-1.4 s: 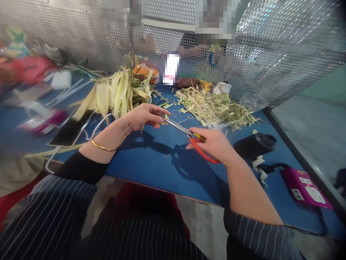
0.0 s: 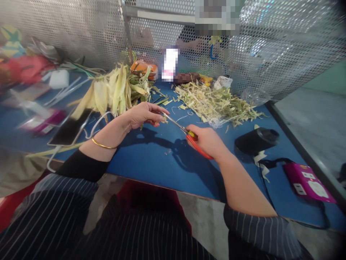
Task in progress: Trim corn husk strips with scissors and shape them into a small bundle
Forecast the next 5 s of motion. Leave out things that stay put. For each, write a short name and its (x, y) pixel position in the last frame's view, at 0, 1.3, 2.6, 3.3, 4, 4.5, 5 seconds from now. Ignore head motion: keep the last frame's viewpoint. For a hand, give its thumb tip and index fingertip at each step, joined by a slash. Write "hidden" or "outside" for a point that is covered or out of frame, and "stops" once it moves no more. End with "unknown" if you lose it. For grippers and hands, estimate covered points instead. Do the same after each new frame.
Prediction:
red and yellow handled scissors: (188, 134) (192, 138) (190, 139) (191, 142) (191, 134) stops
small corn husk bundle: (164, 118) (183, 133) (182, 130) (181, 131) (177, 125) (179, 121) (177, 120)
left hand: (164, 120)/(169, 114) (183, 134)/(183, 130) (182, 124)/(182, 125) (184, 131)/(183, 132) (180, 124)/(177, 124) (179, 120)/(178, 123) (181, 125)/(176, 128)
right hand: (189, 138)/(186, 134) (185, 135)/(182, 131) (190, 128)/(188, 131) (187, 131)/(188, 134) (182, 133)/(180, 136) stops

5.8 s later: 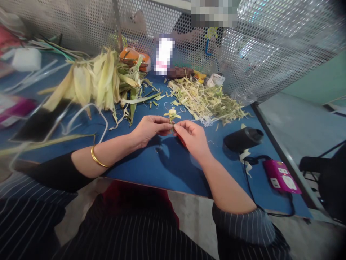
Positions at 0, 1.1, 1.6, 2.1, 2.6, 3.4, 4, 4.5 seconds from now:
small corn husk bundle: (172, 117) (182, 122) (182, 123) (178, 125) (176, 123) (175, 125) (172, 122) (173, 121)
left hand: (175, 127)/(173, 125) (176, 129)/(174, 131) (173, 129)/(172, 133) (178, 135)/(175, 131) (176, 129)/(175, 127) (176, 130)/(173, 130) (176, 128)/(172, 126) (176, 128)/(174, 125)

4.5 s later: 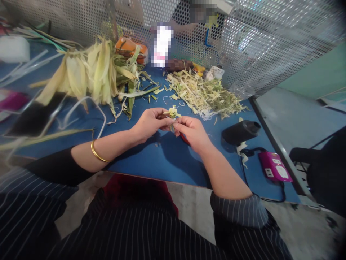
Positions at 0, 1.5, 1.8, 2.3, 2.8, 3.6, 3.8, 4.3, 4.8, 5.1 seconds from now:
red and yellow handled scissors: (183, 136) (182, 135) (181, 134) (179, 132) (179, 126) (179, 125) stops
left hand: (176, 122)/(173, 119) (174, 116)/(169, 118) (174, 119)/(169, 120) (174, 118)/(168, 119) (174, 119)/(168, 120) (174, 118)/(169, 120) (174, 115)/(170, 119) stops

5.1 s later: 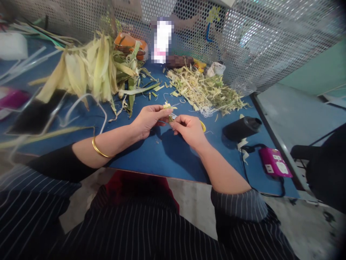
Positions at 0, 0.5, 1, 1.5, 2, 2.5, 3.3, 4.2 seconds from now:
red and yellow handled scissors: (178, 121) (177, 120) (178, 121) (180, 122) (183, 129) (182, 129) (180, 124) (181, 125)
small corn husk bundle: (169, 110) (167, 109) (168, 108) (163, 106) (169, 109) (168, 109) (169, 111) (175, 118)
left hand: (175, 111)/(171, 114) (175, 112)/(171, 114) (176, 112)/(170, 112) (172, 110)/(172, 103) (176, 115)/(174, 115) (176, 114)/(172, 116) (175, 119)/(172, 120) (179, 123)/(172, 130)
right hand: (170, 123)/(175, 129) (172, 121)/(176, 127) (178, 122)/(175, 124) (181, 113)/(180, 116) (173, 120)/(175, 121) (175, 118)/(174, 120) (178, 120)/(176, 124) (178, 114)/(178, 115)

